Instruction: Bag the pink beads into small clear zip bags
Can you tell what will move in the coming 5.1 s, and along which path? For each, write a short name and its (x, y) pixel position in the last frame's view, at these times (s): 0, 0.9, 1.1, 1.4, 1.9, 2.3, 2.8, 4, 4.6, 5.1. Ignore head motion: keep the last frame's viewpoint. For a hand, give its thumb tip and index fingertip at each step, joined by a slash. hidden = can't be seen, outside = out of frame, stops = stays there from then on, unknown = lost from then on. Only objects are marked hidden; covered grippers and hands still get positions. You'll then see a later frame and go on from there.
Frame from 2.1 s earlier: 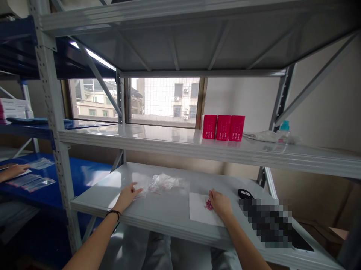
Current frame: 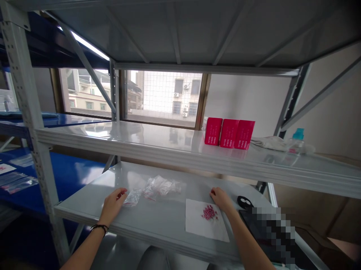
small clear zip bag: (132, 197) (134, 197) (133, 197) (134, 197) (134, 193) (133, 196) outside outside outside outside
left hand: (125, 194)/(127, 192) (128, 199)/(132, 198) (126, 203)/(133, 196) (128, 204)/(133, 201) (129, 197)/(131, 197) (131, 195)/(132, 196) (175, 267)/outside outside outside outside/(199, 264)
right hand: (212, 193)/(211, 194) (208, 201)/(207, 205) (213, 203)/(213, 207) (221, 215)/(221, 220) (226, 221)/(223, 219) (230, 221)/(226, 219) outside/(172, 267) outside outside outside

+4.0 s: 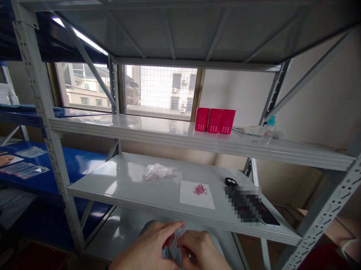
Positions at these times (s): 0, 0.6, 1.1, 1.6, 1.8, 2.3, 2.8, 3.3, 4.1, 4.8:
small clear zip bag: (177, 246) (175, 252) (181, 229) (177, 195) stops
left hand: outside/(186, 224) outside/(186, 231) (185, 250)/(188, 218) (175, 188)/(179, 181) (175, 188)/(179, 182) (178, 190)/(182, 184) (180, 191)/(184, 187) (178, 190)/(183, 185) stops
right hand: (188, 259)/(175, 257) (189, 265)/(176, 269) (197, 241)/(189, 228) (208, 193)/(205, 193) (207, 192)/(204, 194) (199, 182)/(198, 184) (180, 184)/(178, 189) (201, 191)/(198, 193) (204, 193)/(198, 192) (202, 196)/(196, 195)

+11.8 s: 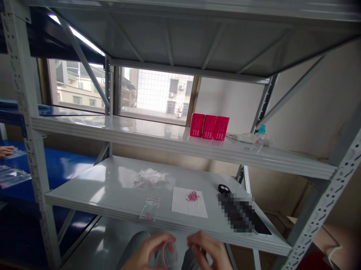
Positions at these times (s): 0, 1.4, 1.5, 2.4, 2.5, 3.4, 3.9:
small clear zip bag: (168, 255) (176, 199) (176, 198) (177, 199) (176, 200) (177, 199) (179, 245)
left hand: outside/(173, 236) (180, 193)/(182, 188) (180, 192)/(182, 188) (179, 193)/(183, 190) (179, 193)/(183, 190) (177, 192)/(182, 191) (176, 225)/(175, 239)
right hand: (191, 245)/(184, 242) (189, 194)/(187, 198) (190, 187)/(186, 189) (192, 196)/(191, 199) (192, 196)/(191, 199) (184, 186)/(177, 187) (187, 233)/(184, 236)

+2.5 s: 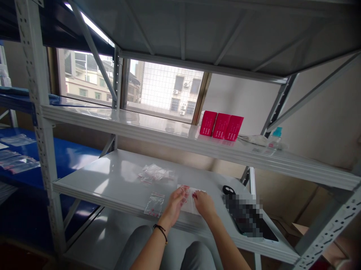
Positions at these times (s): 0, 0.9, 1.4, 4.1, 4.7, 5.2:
small clear zip bag: (183, 198) (183, 197) (186, 244) (157, 203) stops
small clear zip bag: hidden hidden hidden hidden (150, 173) (177, 220)
left hand: (185, 191)/(188, 188) (183, 190)/(188, 190) (182, 224)/(180, 237) (151, 200)/(154, 198) (148, 174)/(150, 175) (173, 226)/(179, 233)
right hand: (196, 195)/(195, 198) (190, 185)/(183, 185) (193, 232)/(190, 235) unknown

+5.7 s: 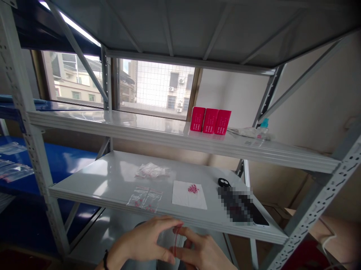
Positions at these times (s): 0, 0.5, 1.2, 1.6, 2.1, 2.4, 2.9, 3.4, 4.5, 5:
small clear zip bag: (174, 241) (179, 194) (176, 190) stops
left hand: (172, 267)/(182, 222) (184, 200)/(185, 188) (181, 188)/(181, 180) (180, 189)/(180, 181) (181, 189)/(182, 182) (182, 190)/(184, 186) (179, 188)/(181, 181) (178, 187)/(180, 181) (176, 185)/(179, 181) (175, 185)/(178, 180)

